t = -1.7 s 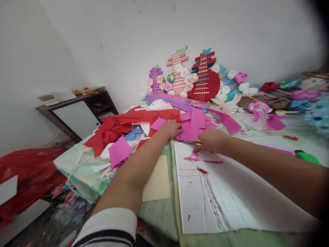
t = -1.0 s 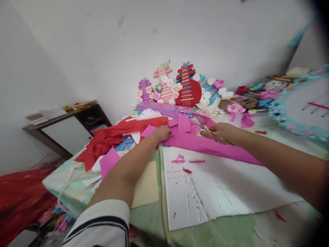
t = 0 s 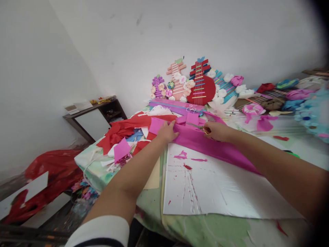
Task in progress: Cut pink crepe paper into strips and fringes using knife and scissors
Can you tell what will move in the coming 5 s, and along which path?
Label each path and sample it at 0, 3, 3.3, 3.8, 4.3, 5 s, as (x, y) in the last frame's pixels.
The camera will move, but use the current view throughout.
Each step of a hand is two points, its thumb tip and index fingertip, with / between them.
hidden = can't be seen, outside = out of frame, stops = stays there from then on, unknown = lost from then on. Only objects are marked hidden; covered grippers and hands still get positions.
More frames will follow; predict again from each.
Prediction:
gold-handled scissors: (205, 129) hidden (183, 148) (184, 150) (178, 149) (176, 147)
long pink crepe paper sheet: (213, 147) (183, 142) (178, 140) (180, 141) (176, 140) (174, 140)
left hand: (178, 133)/(174, 124) (160, 144)/(157, 150) (163, 147)/(160, 148) (157, 147)/(155, 146) (157, 150)/(155, 148) (156, 152)/(153, 151)

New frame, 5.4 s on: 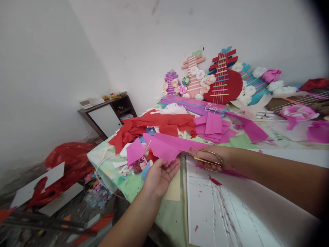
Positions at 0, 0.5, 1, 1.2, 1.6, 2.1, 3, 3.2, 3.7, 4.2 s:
gold-handled scissors: (202, 158) (197, 161) (196, 161) (199, 161) (197, 165) (189, 162) (183, 159) (181, 159) (186, 159) (214, 149)
long pink crepe paper sheet: (195, 146) (197, 147) (197, 147) (200, 148) (204, 149) (200, 148) (199, 147) (199, 147) (204, 148) (205, 157)
left hand: (168, 161)/(166, 162) (170, 170)/(169, 170) (168, 170)/(165, 170) (165, 169)/(163, 166) (162, 167)/(159, 167) (167, 169)/(164, 166) (166, 171)/(167, 167) (167, 172)/(167, 169) (154, 149)/(158, 147) (165, 128)/(165, 130)
right hand: (187, 147)/(201, 164) (184, 148)/(198, 167) (184, 149)/(199, 167) (185, 149)/(201, 168) (185, 152)/(200, 176) (176, 147)/(190, 173) unknown

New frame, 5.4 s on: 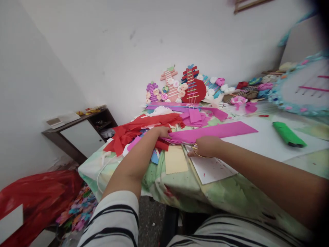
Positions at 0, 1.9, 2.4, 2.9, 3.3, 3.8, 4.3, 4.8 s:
gold-handled scissors: (192, 147) hidden (191, 144) (178, 141) (173, 141) stops
left hand: (171, 136)/(170, 134) (177, 133)/(177, 133) (177, 127)/(179, 128) (175, 125)/(176, 126) (175, 124)/(176, 125) stops

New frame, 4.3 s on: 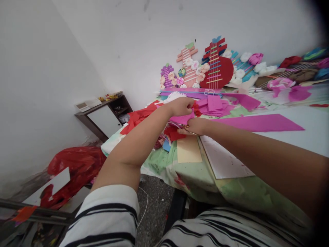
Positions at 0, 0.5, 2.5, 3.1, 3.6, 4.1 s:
gold-handled scissors: (184, 129) (185, 128) (170, 123) (166, 120) (164, 120) (161, 118)
long pink crepe paper sheet: (236, 123) (237, 122) (240, 113) (238, 109) (238, 106) (237, 106)
pink crepe paper offcut: hidden hidden (171, 107) (170, 103) (169, 102) (169, 100)
left hand: (187, 110)/(188, 110) (188, 110)/(189, 111) (177, 103)/(178, 104) (176, 100)/(178, 101) (175, 99)/(178, 100) (176, 97)/(178, 99)
right hand: (178, 132)/(187, 131) (178, 131)/(188, 132) (168, 127)/(173, 122) (164, 126)/(167, 119) (163, 126)/(164, 117) (160, 124)/(160, 115)

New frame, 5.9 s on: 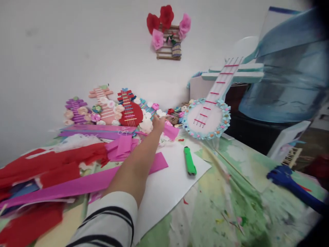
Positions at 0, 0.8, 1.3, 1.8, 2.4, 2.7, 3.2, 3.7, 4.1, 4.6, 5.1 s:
gold-handled scissors: hidden hidden (102, 187) (163, 172) (194, 160) (190, 162) (186, 159) (192, 156) (207, 136) (214, 156) (206, 172)
long pink crepe paper sheet: (87, 184) (87, 184) (83, 192) (124, 192) (144, 191) (137, 186) (137, 186) (137, 186) (137, 186) (147, 177) (143, 178)
green utility knife: (190, 161) (190, 161) (190, 161) (190, 161) (190, 161) (190, 161) (184, 157) (187, 147) (205, 127) (219, 154) hidden

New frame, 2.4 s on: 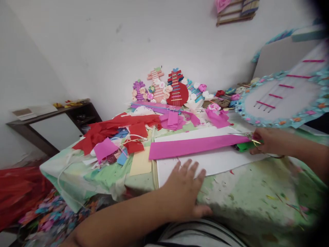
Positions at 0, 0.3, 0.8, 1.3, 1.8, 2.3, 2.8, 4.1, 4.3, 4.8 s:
gold-handled scissors: (251, 138) (244, 140) (239, 135) (250, 134) (282, 114) (281, 142) (267, 150) (278, 146) hidden hidden
long pink crepe paper sheet: (198, 145) (193, 141) (193, 141) (193, 141) (193, 141) (200, 138) (193, 141) (195, 140) (199, 139) (180, 145)
green utility knife: (245, 146) (245, 146) (234, 137) (243, 127) (281, 104) (291, 142) hidden (263, 141) (263, 141) hidden
left hand: (209, 206)/(203, 168) (203, 197)/(198, 172) (182, 183)/(187, 173) (171, 174)/(175, 174) (169, 174)/(168, 174) (173, 152)/(170, 150) (170, 149)/(166, 139) (169, 163)/(165, 158) (164, 159)/(163, 160) (156, 140)/(158, 137)
right hand: (252, 150)/(257, 141) (249, 144)/(252, 142) (242, 137)/(243, 134) (252, 135)/(251, 134) (280, 117)/(283, 115) (284, 147)/(288, 147) (254, 141)/(256, 142) (185, 153)/(178, 145) (183, 155)/(180, 152) (182, 138)/(183, 143)

